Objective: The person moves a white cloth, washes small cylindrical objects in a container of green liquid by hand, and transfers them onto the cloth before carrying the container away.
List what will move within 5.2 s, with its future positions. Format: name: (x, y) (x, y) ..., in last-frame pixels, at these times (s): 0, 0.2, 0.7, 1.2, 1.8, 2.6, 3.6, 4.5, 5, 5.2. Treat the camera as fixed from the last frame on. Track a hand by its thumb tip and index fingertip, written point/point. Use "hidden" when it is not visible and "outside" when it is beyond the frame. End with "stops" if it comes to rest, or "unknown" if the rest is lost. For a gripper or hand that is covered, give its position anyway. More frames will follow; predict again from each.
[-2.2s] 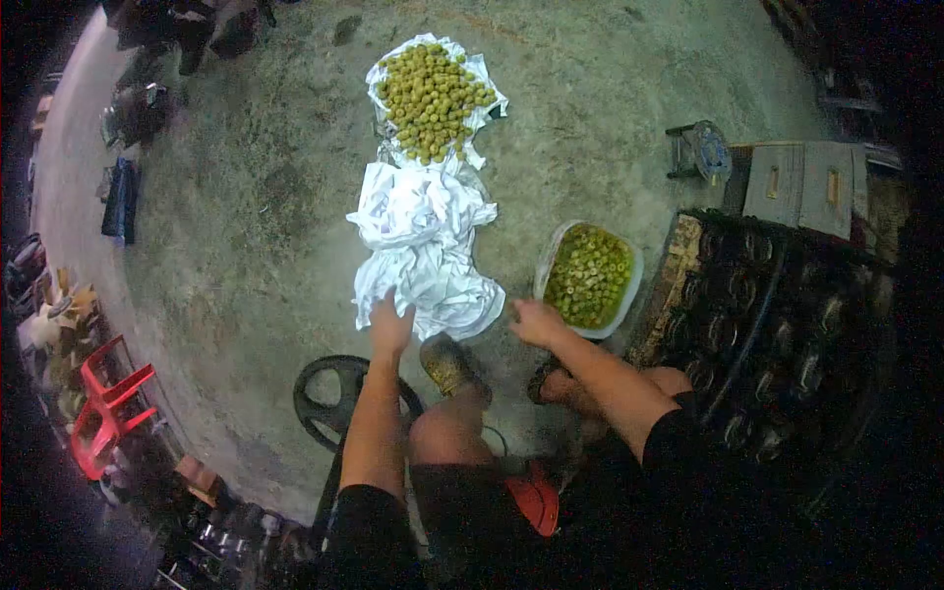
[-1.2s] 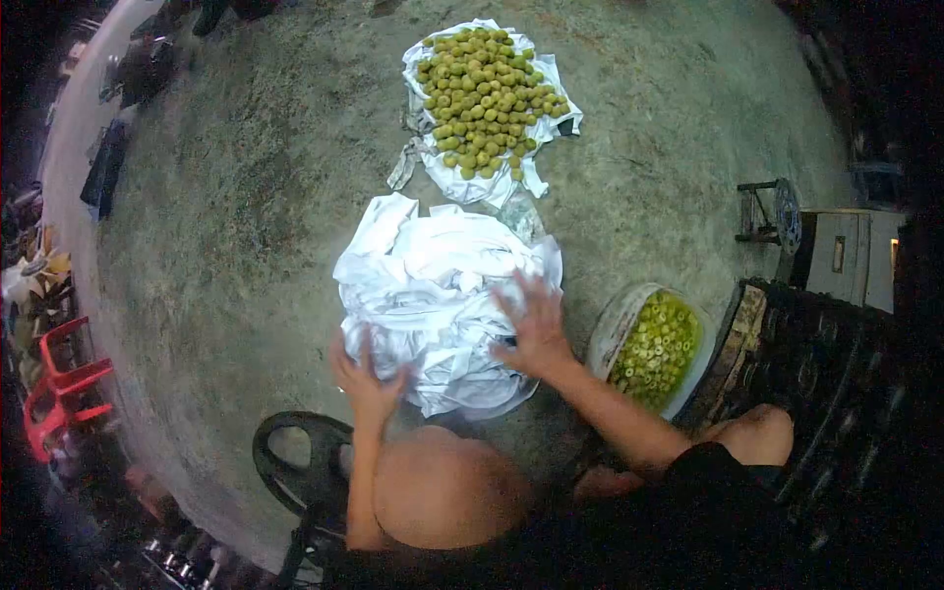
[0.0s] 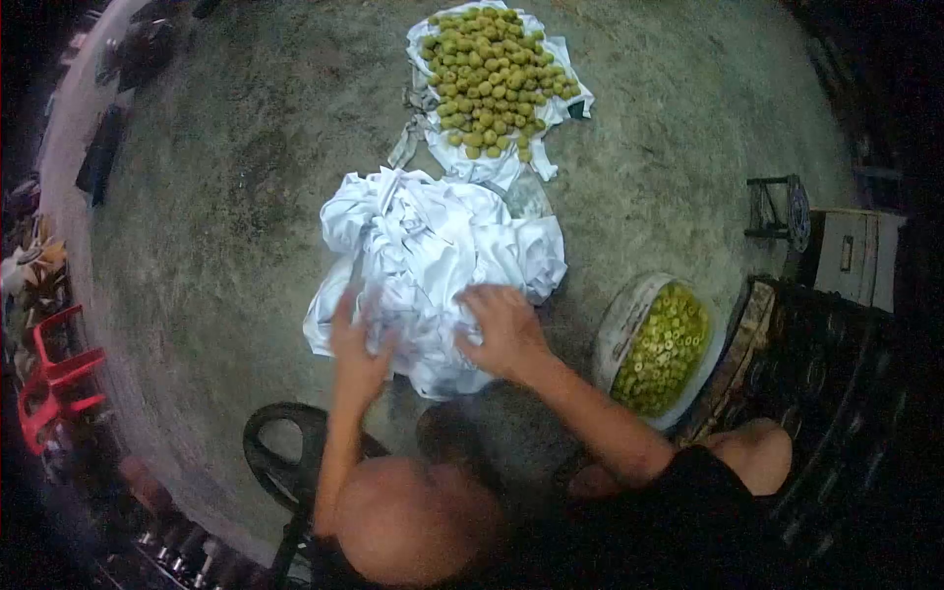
white cloth: (432, 274) (436, 279) (438, 273) (440, 272) (464, 268) stops
translucent plastic tub: (659, 350) (659, 350) (659, 350) (659, 350) (659, 350) (659, 350) (659, 350) (682, 278) (686, 259) (686, 253)
left hand: (395, 338)/(373, 291) (382, 297)/(362, 262) (360, 318)/(332, 283) (422, 291)/(410, 250) (463, 278)/(456, 250) (667, 364)/(681, 334) (659, 363)/(675, 327) (647, 252)/(636, 235) (653, 238)/(641, 218) (649, 228)/(645, 203)
right hand: (459, 342)/(462, 305) (490, 291)/(506, 245) (456, 305)/(460, 259) (472, 295)/(464, 254) (711, 256)/(701, 232) (669, 361)/(681, 336) (691, 373)/(704, 349) (721, 296)/(712, 302) (723, 277)/(716, 279) (719, 281)/(716, 279)

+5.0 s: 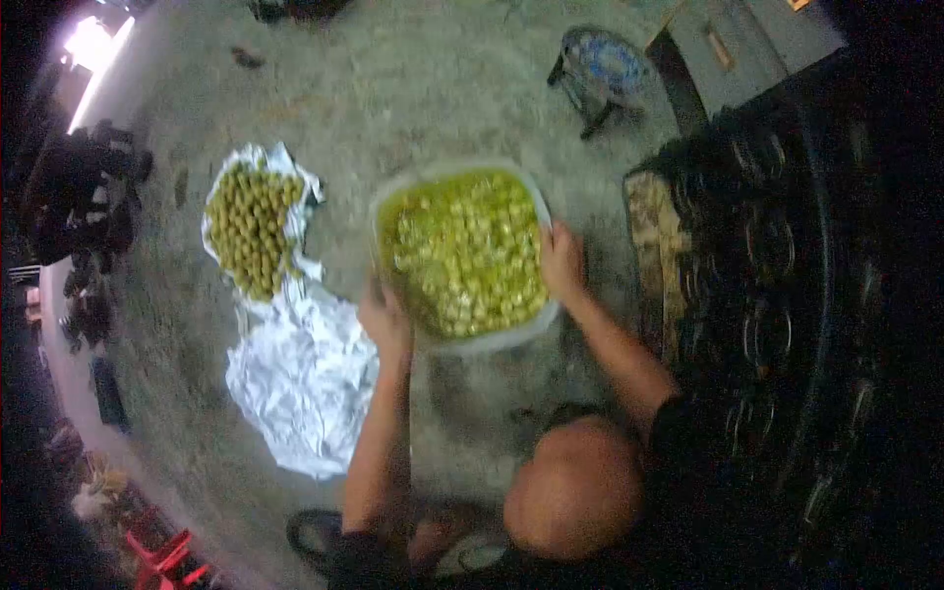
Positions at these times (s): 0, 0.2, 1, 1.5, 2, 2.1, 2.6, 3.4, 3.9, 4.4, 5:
handful of small beige cylinders: hidden hidden hidden hidden hidden hidden hidden hidden hidden (466, 246) (494, 238)
left hand: (384, 280)/(372, 267) (383, 270)/(367, 251) (464, 229)/(434, 204) (467, 242)/(446, 231) (455, 247)/(428, 230) (458, 253)/(427, 234) (454, 243)/(443, 230) (463, 256)/(437, 243) (463, 246)/(437, 237) (459, 249)/(443, 241) (500, 237)/(476, 216)
right hand: (542, 227)/(545, 230) (540, 235)/(544, 231) (465, 221)/(473, 195) (473, 225)/(479, 216) (485, 239)/(498, 209) (487, 238)/(501, 208) (487, 233)/(484, 218) (469, 250)/(478, 225) (470, 244)/(481, 218) (476, 238)/(482, 222) (515, 214)/(498, 210)

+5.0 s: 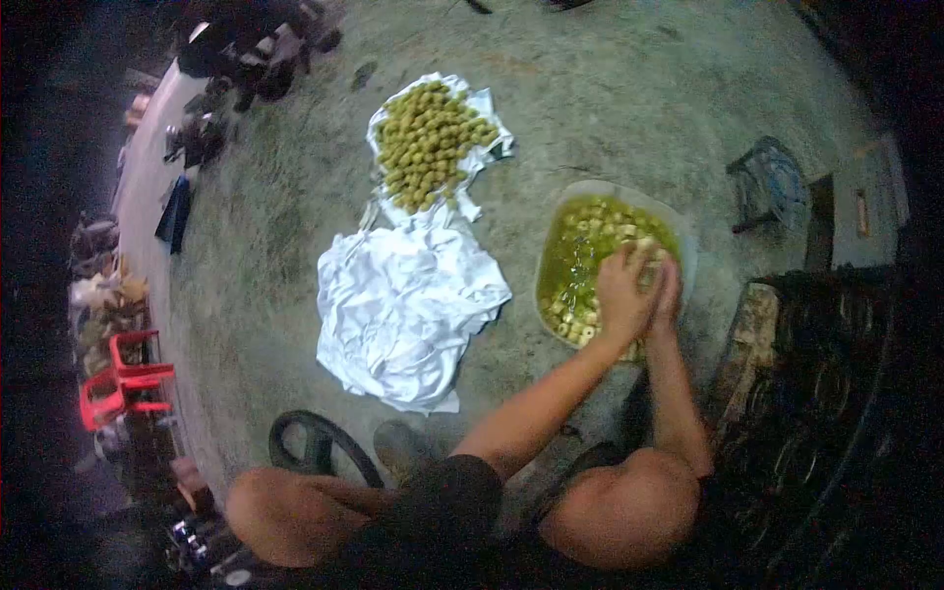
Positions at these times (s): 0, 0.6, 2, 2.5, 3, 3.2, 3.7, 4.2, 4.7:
handful of small beige cylinders: (643, 270) (570, 256) (386, 317) stops
left hand: (662, 269)/(652, 243) (577, 269)/(566, 241) (603, 301)/(590, 272) (611, 296)/(589, 273) (586, 309)/(587, 285) (602, 320)/(611, 295) (626, 298)/(612, 286) (628, 283)/(614, 275) (648, 289)/(634, 269)
right hand: (670, 260)/(654, 250) (589, 250)/(561, 240) (624, 301)/(640, 287) (617, 308)/(636, 288) (622, 304)/(636, 288) (625, 301)/(636, 288) (626, 298)/(639, 281) (639, 284)/(644, 276) (651, 269)/(638, 257)

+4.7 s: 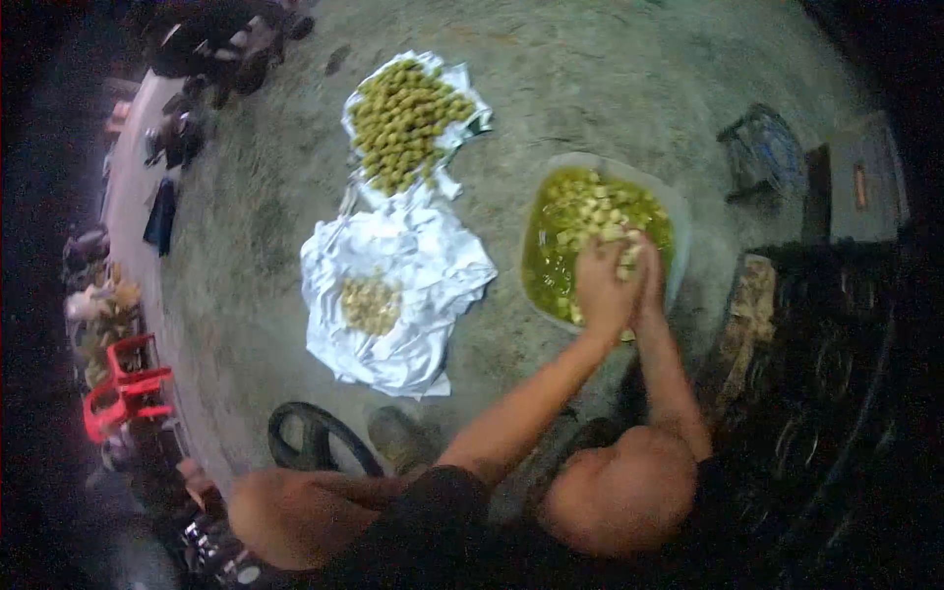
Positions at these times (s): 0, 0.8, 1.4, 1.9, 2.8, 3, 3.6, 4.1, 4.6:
handful of small beige cylinders: (627, 257) (344, 289) (361, 284) (361, 284) hidden hidden hidden hidden hidden
left hand: (638, 261)/(622, 240) (347, 279)/(338, 273) (380, 315)/(370, 303) (373, 325)/(364, 313) (346, 238)/(334, 224) (405, 196)/(396, 158) unknown
right hand: (640, 240)/(626, 229) (337, 271)/(340, 266) (398, 306)/(397, 293) (391, 309)/(391, 299) (390, 292)/(398, 289) (411, 264)/(423, 249) unknown

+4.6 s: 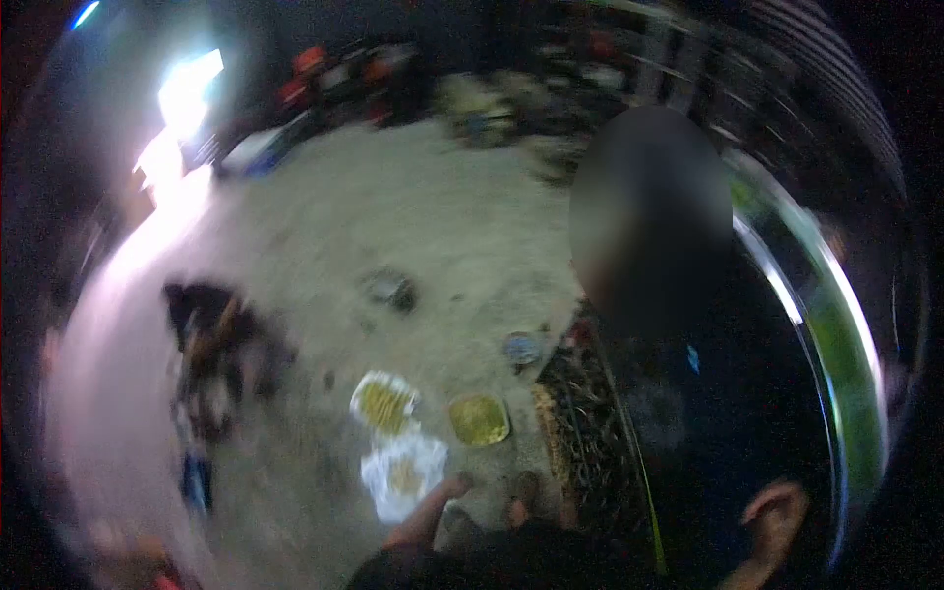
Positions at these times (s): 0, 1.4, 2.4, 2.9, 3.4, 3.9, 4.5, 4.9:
left hand: (506, 469)/(514, 464) (476, 575)/(478, 574) (476, 418)/(467, 412) (473, 409)/(466, 400) (477, 411)/(468, 401) (471, 425)/(463, 416) (478, 419)/(474, 417) (479, 421)/(472, 419)
right hand: (778, 499)/(764, 498) (573, 452)/(575, 453) (490, 421)/(495, 414) (476, 407)/(475, 396) (476, 409)/(475, 403) (479, 418)/(481, 410) (482, 423)/(482, 417) (481, 424)/(484, 419)

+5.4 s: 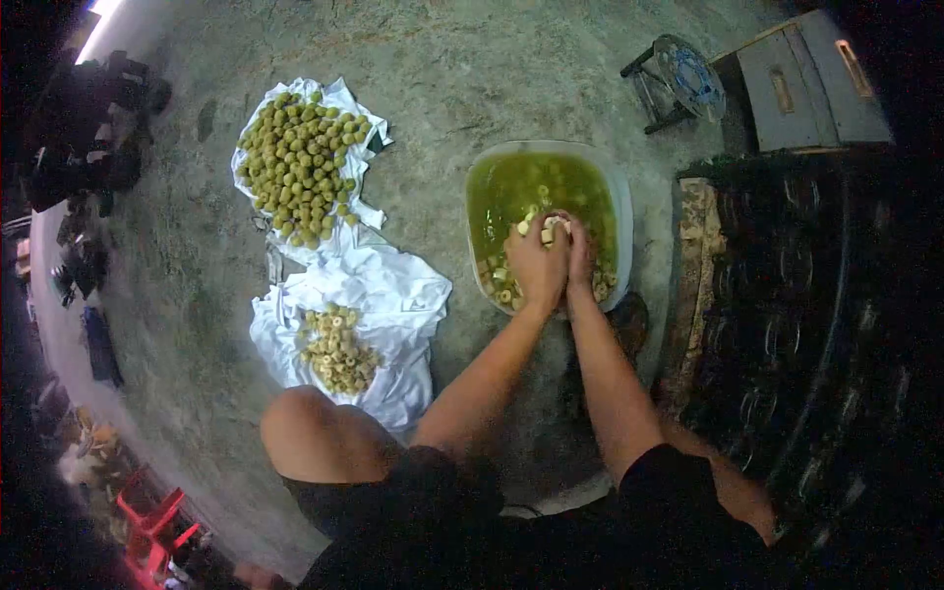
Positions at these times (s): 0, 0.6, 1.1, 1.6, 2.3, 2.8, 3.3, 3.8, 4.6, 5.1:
handful of small beige cylinders: (549, 232) (456, 239) (308, 352) (308, 349) hidden hidden hidden hidden hidden hidden
left hand: (563, 227)/(546, 215) (484, 245)/(456, 221) (317, 348)/(296, 340) (317, 348)/(295, 347) (482, 289)/(479, 262) (486, 286)/(473, 257) (548, 274)/(537, 242) (552, 279)/(530, 250) (553, 281)/(528, 253) (568, 265)/(526, 245)
right hand: (575, 217)/(553, 214) (506, 230)/(484, 226) (313, 346)/(295, 330) (321, 356)/(307, 331) (329, 171)/(324, 167) (346, 215)/(340, 202) (562, 255)/(562, 224) (559, 266)/(567, 235) (563, 266)/(563, 237) (564, 264)/(575, 237)

